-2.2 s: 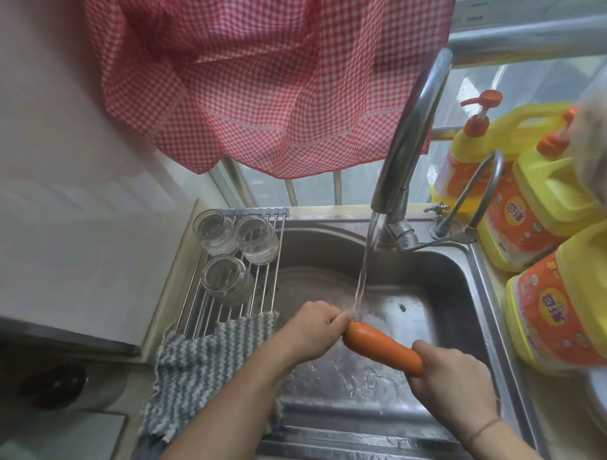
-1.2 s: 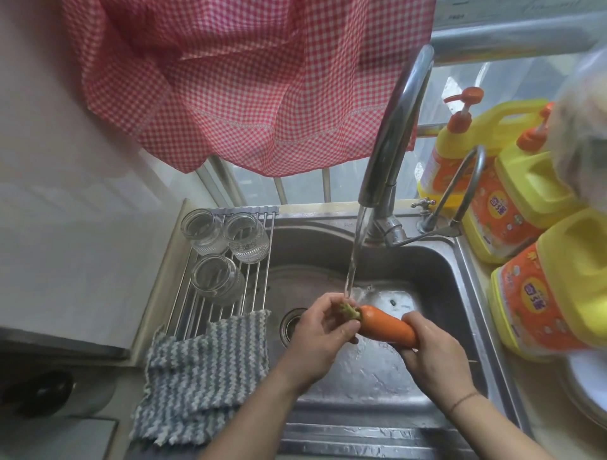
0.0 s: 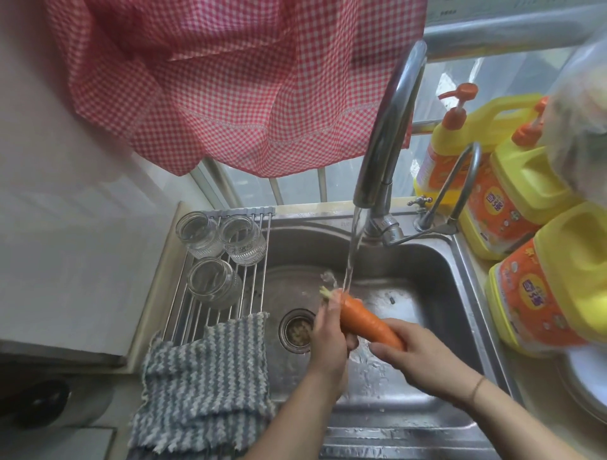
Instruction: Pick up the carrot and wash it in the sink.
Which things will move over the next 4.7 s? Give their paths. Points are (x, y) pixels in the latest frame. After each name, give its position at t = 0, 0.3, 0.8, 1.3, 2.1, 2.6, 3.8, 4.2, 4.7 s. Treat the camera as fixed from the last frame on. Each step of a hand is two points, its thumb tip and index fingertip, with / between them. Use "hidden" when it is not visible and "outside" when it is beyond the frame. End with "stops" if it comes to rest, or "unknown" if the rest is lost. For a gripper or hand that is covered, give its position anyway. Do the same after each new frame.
orange carrot: (372, 328) (351, 336) (318, 296) (332, 308) (332, 296) (330, 298) (389, 352) (401, 368) outside
left hand: (335, 295)/(351, 298) (303, 276)/(318, 294) (298, 268)/(319, 281) (330, 291)/(347, 302) (320, 271)/(345, 284) (310, 281)/(339, 281) (337, 325)/(343, 322) (344, 336)/(345, 333) (536, 446)/(506, 386)
right hand: (369, 343)/(370, 337) (355, 366)/(357, 348) (341, 317)/(350, 327) (341, 306)/(335, 294) (351, 330)/(360, 367) (367, 301)/(355, 332) (397, 370)/(409, 353) (412, 382)/(427, 373) outside

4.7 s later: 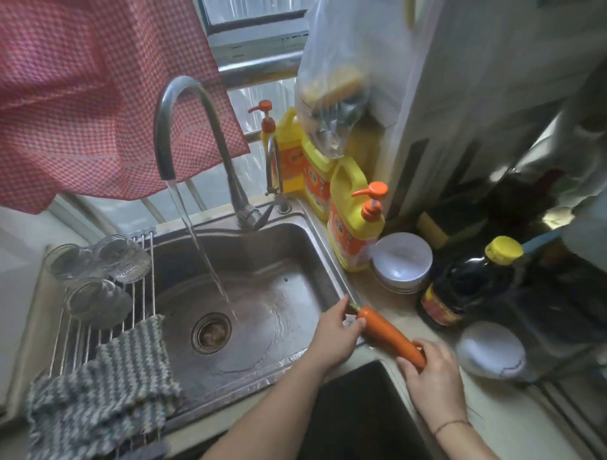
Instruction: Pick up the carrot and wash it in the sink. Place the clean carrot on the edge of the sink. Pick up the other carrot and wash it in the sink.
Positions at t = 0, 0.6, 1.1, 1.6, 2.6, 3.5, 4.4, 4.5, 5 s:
orange carrot: (396, 341) (414, 351) hidden hidden hidden (381, 304) stops
orange carrot: hidden hidden outside outside (75, 399) (234, 294) (246, 304) (250, 300) (245, 311)
left hand: (363, 321)/(347, 295) (350, 329)/(351, 325) (40, 429)/(47, 428) outside (78, 424)/(76, 375) (222, 282)/(222, 286) (213, 271)/(224, 278) (218, 274)/(226, 274) (206, 285)/(227, 287)
right hand: (401, 366)/(411, 348) (388, 355)/(395, 324) (62, 440)/(27, 433) outside (104, 414)/(97, 375) (236, 312)/(243, 304) (255, 303)/(260, 324) (263, 294)/(255, 316) (249, 315)/(259, 333)

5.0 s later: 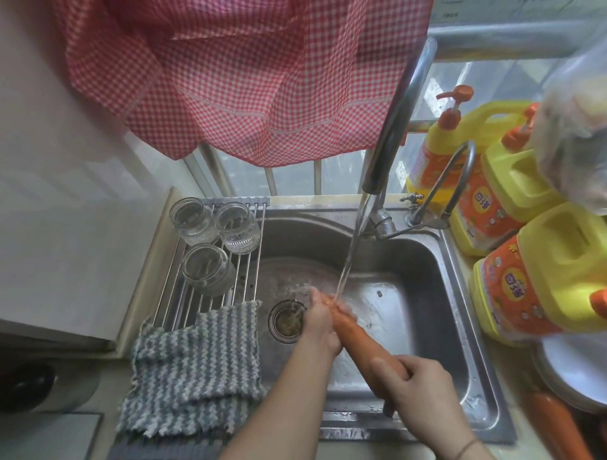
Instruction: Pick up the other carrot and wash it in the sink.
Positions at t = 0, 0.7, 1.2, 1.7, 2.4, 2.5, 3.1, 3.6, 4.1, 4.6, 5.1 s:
orange carrot: (358, 344) (357, 349) (359, 346) (342, 319) (341, 314) (340, 315) (342, 325) (362, 325) (354, 342) (361, 350) (364, 350)
left hand: (312, 285)/(336, 300) (315, 287)/(337, 304) (324, 296)/(337, 303) (363, 315)/(360, 316) (327, 284)/(341, 304) (318, 275)/(343, 303) (309, 281)/(344, 308) (349, 295)/(348, 292) (307, 288)/(339, 304) (316, 284)/(323, 292) (318, 281)/(325, 300)
right hand: (370, 360)/(377, 388) (360, 397)/(382, 387) (378, 348)/(368, 380) (343, 377)/(366, 359) (337, 336)/(350, 353) (336, 335)/(346, 354) (339, 373)/(359, 354) (363, 359)/(373, 349) (368, 369)/(376, 344) (386, 374)/(384, 388) (376, 352)/(375, 387)

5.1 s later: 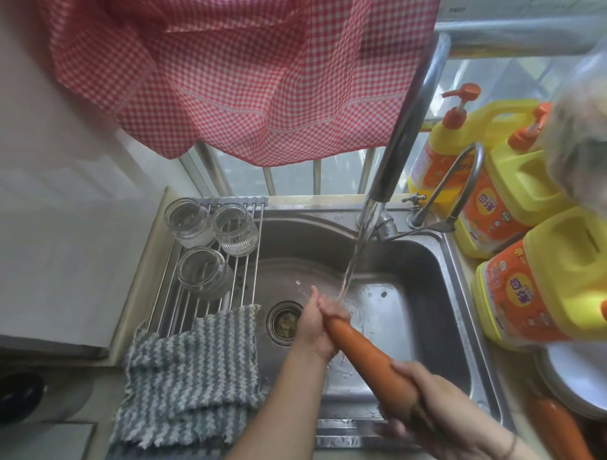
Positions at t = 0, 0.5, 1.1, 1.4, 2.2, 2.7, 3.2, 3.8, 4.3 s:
orange carrot: (366, 358) (357, 357) (354, 342) (349, 347) (360, 350) (362, 349) (354, 336) (355, 325) (350, 306)
left hand: (318, 285)/(325, 305) (328, 294)/(327, 309) (339, 301)/(346, 311) (336, 298)/(335, 309) (305, 294)/(335, 308) (356, 335)/(342, 319) (315, 291)/(352, 307) (373, 327)/(355, 298) (357, 310)/(354, 300)
right hand: (379, 361)/(378, 397) (372, 357)/(373, 392) (365, 411)/(385, 375) (360, 355)/(369, 391) (373, 422)/(389, 385) (393, 379)/(394, 348) (350, 372)/(360, 353) (362, 340)/(367, 368) (366, 306)/(348, 330)

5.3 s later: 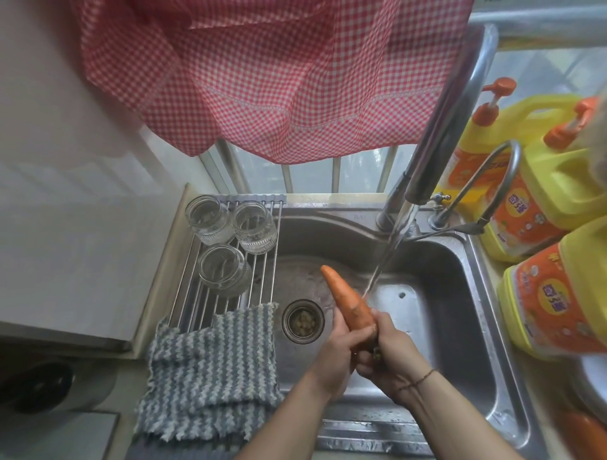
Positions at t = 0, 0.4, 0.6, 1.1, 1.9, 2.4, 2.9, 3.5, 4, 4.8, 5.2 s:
orange carrot: (352, 306) (350, 304) (353, 309) (354, 301) (365, 319) (360, 325) (356, 322) (352, 316) (351, 300) (350, 310) (355, 335)
left hand: (375, 329)/(353, 288) (372, 309)/(352, 293) (363, 301)/(361, 309) (367, 311)/(362, 293) (338, 292)/(363, 309) (340, 293)/(364, 309) (345, 284)/(362, 302) (319, 275)/(341, 283) (352, 280)/(367, 300) (367, 312)/(369, 319) (358, 303)/(366, 318)
right hand: (371, 310)/(360, 330) (364, 311)/(341, 322) (362, 313)/(339, 330) (373, 308)/(358, 326) (384, 321)/(363, 340) (372, 329)/(358, 352) (360, 331)/(358, 355) (358, 348)/(366, 332) (352, 323)/(351, 298) (347, 333)/(361, 329) (412, 275)/(413, 281)

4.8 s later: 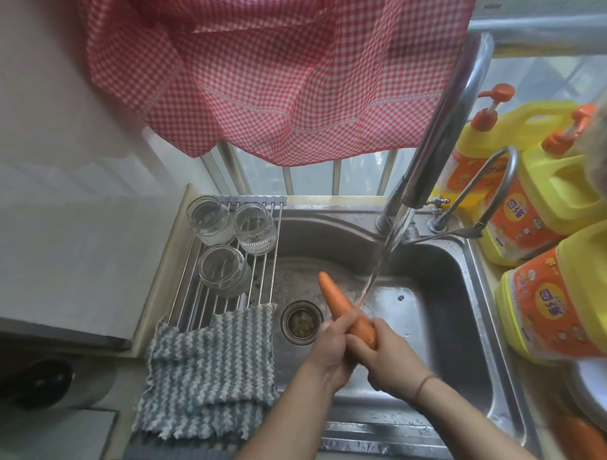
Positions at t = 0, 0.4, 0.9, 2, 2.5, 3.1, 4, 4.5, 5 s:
orange carrot: (348, 312) (353, 337) (353, 323) (365, 293) (369, 302) (374, 321) (362, 285) (360, 299) (358, 293)
left hand: (365, 314)/(367, 321) (357, 305)/(364, 320) (357, 289)/(367, 299) (368, 268)/(374, 281) (345, 256)/(354, 269) (331, 252)/(343, 260) (308, 258)/(312, 269) (370, 310)/(366, 315) (365, 303)/(366, 309)
right hand: (345, 335)/(360, 331) (411, 278)/(411, 284) (467, 211)/(445, 223) (358, 317)/(371, 320) (371, 332)/(389, 319) (378, 345)/(385, 358) (393, 279)/(395, 272) (389, 269)/(378, 253) (355, 294)/(374, 248)

